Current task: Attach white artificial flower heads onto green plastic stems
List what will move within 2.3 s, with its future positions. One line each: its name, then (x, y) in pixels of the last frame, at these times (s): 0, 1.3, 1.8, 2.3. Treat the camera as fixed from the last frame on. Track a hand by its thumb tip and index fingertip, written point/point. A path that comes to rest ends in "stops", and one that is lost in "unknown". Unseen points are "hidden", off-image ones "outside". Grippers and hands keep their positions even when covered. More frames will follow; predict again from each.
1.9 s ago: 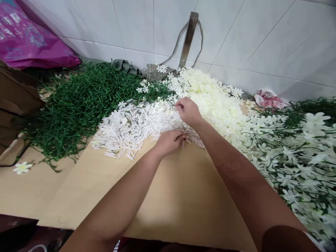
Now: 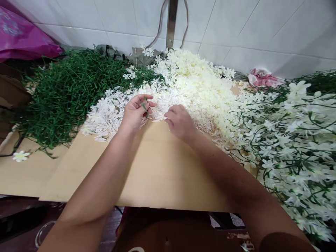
green plastic stem: (144, 106) (164, 141) stops
left hand: (152, 104)/(151, 99) (167, 129)/(169, 130) unknown
right hand: (168, 117)/(165, 117) (204, 105)/(202, 105) (275, 89)/(260, 93) (317, 122)/(305, 120)

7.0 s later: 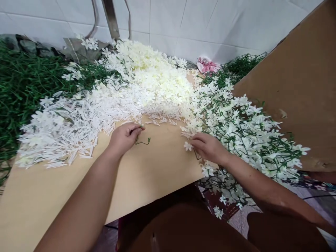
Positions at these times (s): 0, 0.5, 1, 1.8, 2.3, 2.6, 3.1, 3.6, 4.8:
green plastic stem: (140, 142) (137, 140) (133, 137) (136, 137) (134, 138) (134, 131) (139, 133) (137, 132) (135, 133)
white flower head: hidden hidden hidden (135, 125) (135, 125) (135, 125) (134, 123) (130, 120) (134, 118)
green sprig with white flowers: (190, 147) (189, 133) (187, 133) hidden hidden hidden hidden hidden hidden
right hand: (194, 144)/(189, 145) (200, 127)/(198, 130) (99, 106)/(112, 109) (133, 118)/(136, 119) (137, 117)/(141, 118) (141, 115)/(144, 115) (139, 123)/(140, 124) (137, 121)/(138, 125) (140, 119)/(142, 121)

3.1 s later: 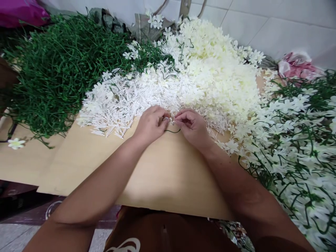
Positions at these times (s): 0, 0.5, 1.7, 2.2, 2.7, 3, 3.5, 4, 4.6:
green plastic stem: (171, 131) (170, 131) (168, 130) (167, 133) (166, 137) (165, 137) (161, 139) stops
left hand: (167, 120)/(169, 120) (168, 120)/(165, 121) (167, 118)/(168, 118) (163, 117)/(164, 118) (173, 120)/(171, 119) (172, 120)/(169, 120) (171, 118)/(167, 120) (171, 119)/(167, 122) (174, 118)/(167, 121)

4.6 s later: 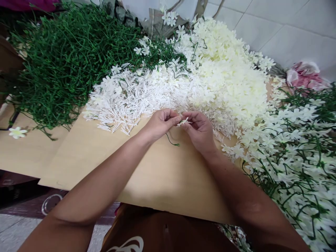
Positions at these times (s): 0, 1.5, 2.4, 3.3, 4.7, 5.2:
green plastic stem: (169, 139) (165, 138) (163, 141) (163, 142) (171, 141) (167, 141)
white flower head: (184, 122) (183, 122) (180, 128) (179, 130) (179, 130) (180, 126)
left hand: (184, 119)/(177, 121) (186, 120)/(177, 125) (177, 125)/(176, 129) (175, 125)/(175, 131) (179, 125)/(172, 131) (177, 122)/(175, 131)
right hand: (180, 123)/(184, 120) (181, 125)/(184, 127) (180, 131)/(183, 133) (181, 132)/(183, 136) (181, 131)/(184, 135) (181, 129)/(178, 133)

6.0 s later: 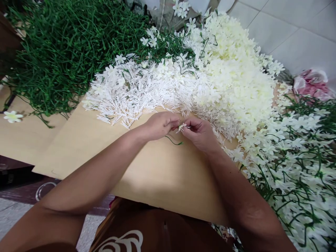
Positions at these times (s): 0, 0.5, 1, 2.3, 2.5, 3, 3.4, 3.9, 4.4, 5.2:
green plastic stem: (170, 138) (169, 140) (170, 140) (174, 136) (171, 135) (164, 143) (165, 139) stops
white flower head: (182, 127) (183, 128) (182, 126) (188, 140) (183, 134) (174, 151) (175, 154) stops
white flower head: hidden hidden hidden hidden hidden hidden hidden (190, 70) (178, 87) (174, 93)
left hand: (175, 125)/(171, 130) (177, 124)/(173, 130) (177, 122)/(172, 129) (187, 126)/(186, 127) (183, 126)/(184, 126) (182, 130)/(182, 135) (185, 96)/(188, 96) (190, 73)/(189, 72) (175, 86)/(173, 85) (170, 96)/(172, 91)
right hand: (181, 130)/(182, 133) (183, 130)/(180, 134) (182, 127)/(179, 132) (208, 91)/(205, 86) (214, 80)/(216, 68) (193, 89)/(192, 90) (233, 76)/(241, 83) (215, 85)/(223, 88) (191, 89)/(191, 87) (176, 95)/(177, 97)

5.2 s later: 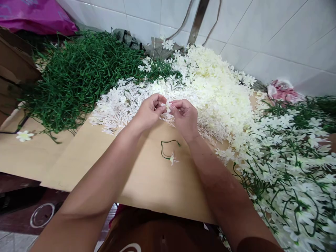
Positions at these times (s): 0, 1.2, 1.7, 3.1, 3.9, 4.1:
green plastic stem: (163, 146) (164, 149) (157, 120) (155, 126) (157, 126) (158, 127)
white flower head: (173, 159) (173, 159) (160, 127) (163, 127) (165, 127) (167, 128)
white flower head: (168, 106) (191, 103) (177, 111) (170, 111) (169, 114) (168, 115)
left hand: (165, 108)/(166, 104) (174, 139)/(174, 137) (168, 116)/(166, 116) (169, 111)/(165, 112) (170, 113)/(165, 113) (169, 114)/(165, 114)
right hand: (170, 107)/(170, 108) (188, 97)/(193, 98) (176, 108)/(178, 107) (167, 111)/(173, 111) (167, 115)/(172, 116) (166, 115)/(171, 117)

